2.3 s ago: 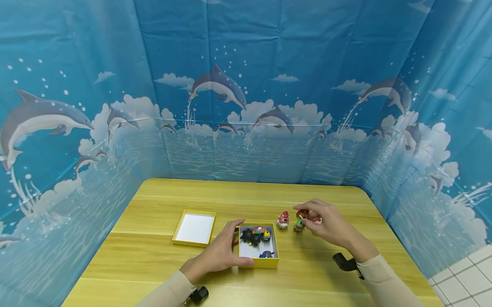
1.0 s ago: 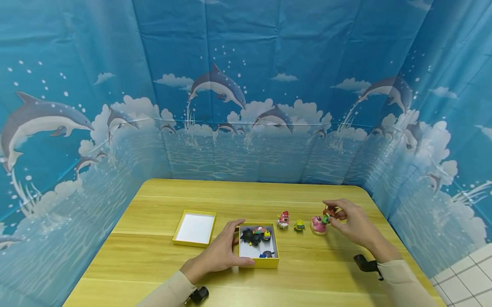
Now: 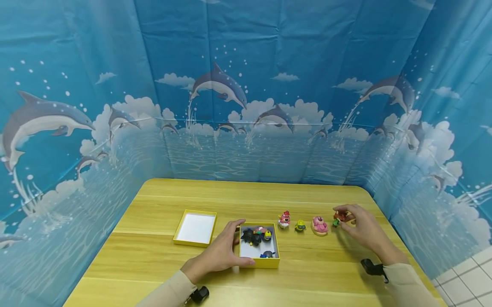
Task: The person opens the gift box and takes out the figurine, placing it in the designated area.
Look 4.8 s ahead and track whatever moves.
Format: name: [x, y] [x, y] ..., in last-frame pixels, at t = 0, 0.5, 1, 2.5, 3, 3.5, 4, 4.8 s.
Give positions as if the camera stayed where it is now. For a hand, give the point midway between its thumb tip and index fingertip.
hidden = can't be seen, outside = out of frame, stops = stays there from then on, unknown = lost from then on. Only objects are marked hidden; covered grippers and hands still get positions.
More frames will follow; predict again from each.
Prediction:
right hand: [343, 217] [344, 221] [343, 223] [340, 218] [330, 214] [314, 215] [295, 221] [273, 231]

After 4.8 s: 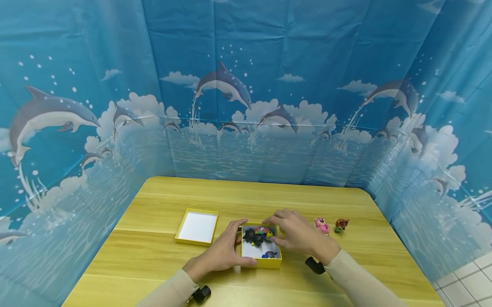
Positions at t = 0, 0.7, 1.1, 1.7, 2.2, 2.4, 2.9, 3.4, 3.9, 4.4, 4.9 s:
small pink and teal figurine: [262, 231] [262, 231] [262, 231] [262, 231] [264, 228] [265, 226] [267, 225] [268, 228] [273, 228] [280, 229] [287, 230]
right hand: [276, 232] [269, 234] [269, 235] [270, 232] [272, 231] [271, 228] [272, 226] [275, 229] [282, 231] [284, 229] [291, 232]

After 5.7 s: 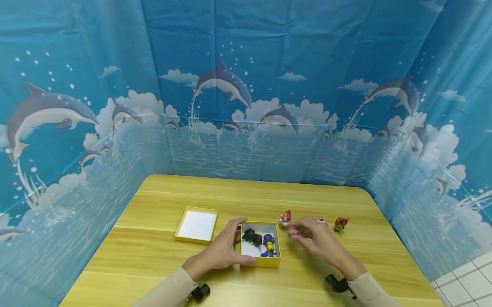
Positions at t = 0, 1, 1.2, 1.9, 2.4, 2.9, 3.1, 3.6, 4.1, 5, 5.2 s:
small pink and teal figurine: [293, 233] [289, 238] [289, 239] [289, 240] [289, 240] [288, 241] [288, 241] [288, 241] hidden hidden hidden
right hand: [297, 232] [292, 242] [292, 242] [292, 242] [292, 242] [292, 238] [292, 236] [286, 229] [276, 228] [257, 237] [256, 238]

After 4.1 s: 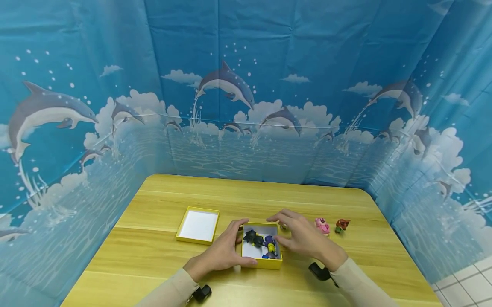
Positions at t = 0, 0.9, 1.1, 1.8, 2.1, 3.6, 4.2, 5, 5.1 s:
black dragon figurine: [254, 239] [254, 239] [254, 239] [252, 241] [252, 242] [256, 236] [261, 234] [267, 234] [267, 233]
right hand: [278, 230] [259, 238] [258, 240] [256, 245] [255, 245] [260, 238] [264, 236] [271, 235] [272, 235]

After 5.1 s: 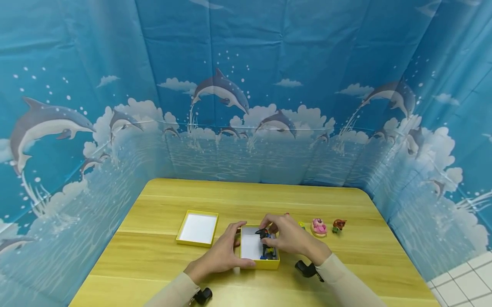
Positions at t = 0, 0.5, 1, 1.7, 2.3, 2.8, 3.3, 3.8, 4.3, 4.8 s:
black dragon figurine: [264, 235] [266, 234] [268, 233] [280, 231] [292, 229] [301, 230] [306, 232] [309, 234] [307, 239] [305, 239]
right hand: [268, 237] [269, 236] [269, 235] [281, 232] [291, 230] [300, 232] [310, 234] [312, 237] [309, 242] [309, 243]

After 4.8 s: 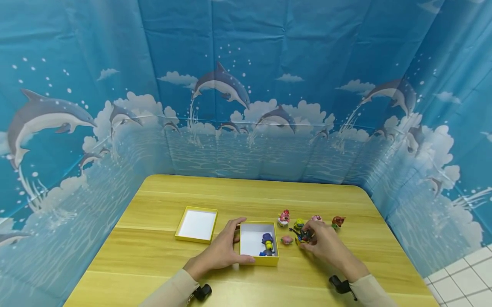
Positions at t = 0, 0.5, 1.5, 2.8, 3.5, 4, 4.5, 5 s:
blue and gray figurine: [265, 253] [265, 253] [265, 253] [265, 255] [259, 246] [258, 245] [257, 244] [256, 241]
right hand: [308, 240] [308, 239] [305, 233] [271, 254] [265, 252] [264, 251] [263, 251] [262, 247]

